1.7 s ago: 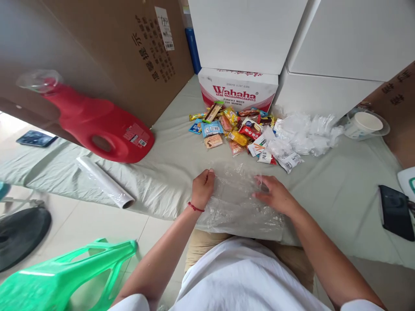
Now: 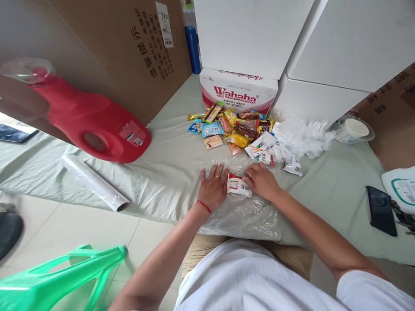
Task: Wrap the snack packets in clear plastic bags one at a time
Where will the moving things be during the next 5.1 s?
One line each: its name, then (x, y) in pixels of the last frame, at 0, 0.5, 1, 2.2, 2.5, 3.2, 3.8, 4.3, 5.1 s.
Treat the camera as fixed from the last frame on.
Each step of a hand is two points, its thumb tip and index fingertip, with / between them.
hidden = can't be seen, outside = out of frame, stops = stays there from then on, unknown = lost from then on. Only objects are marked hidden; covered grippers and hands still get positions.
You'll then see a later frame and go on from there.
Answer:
clear plastic wrap sheet: (244, 202) (244, 202) (244, 202) (244, 202) (237, 196) (237, 183) (240, 183) (242, 184) (235, 190)
red and white snack packet: (239, 186) (246, 181) (238, 196) (238, 196) (238, 196) (238, 196) (241, 198) (242, 198) hidden
dark brown snack packet: (246, 129) (246, 129) (246, 129) (236, 189) (237, 189) (237, 189) (239, 189) (239, 189) (234, 189)
left hand: (228, 180)/(230, 169) (225, 182)/(230, 170) (221, 178)/(223, 167) (200, 185)/(207, 175) (205, 234)/(211, 226) (206, 176)/(206, 176) (231, 195)/(241, 188) (231, 192)/(237, 185) (209, 177)/(208, 175)
right hand: (242, 178)/(242, 177) (244, 189)/(242, 173) (251, 153)/(247, 153) (250, 196)/(245, 189) (263, 239)/(256, 229) (263, 180)/(260, 184) (244, 166)/(241, 161) (242, 165)/(242, 166) (240, 203)/(233, 208)

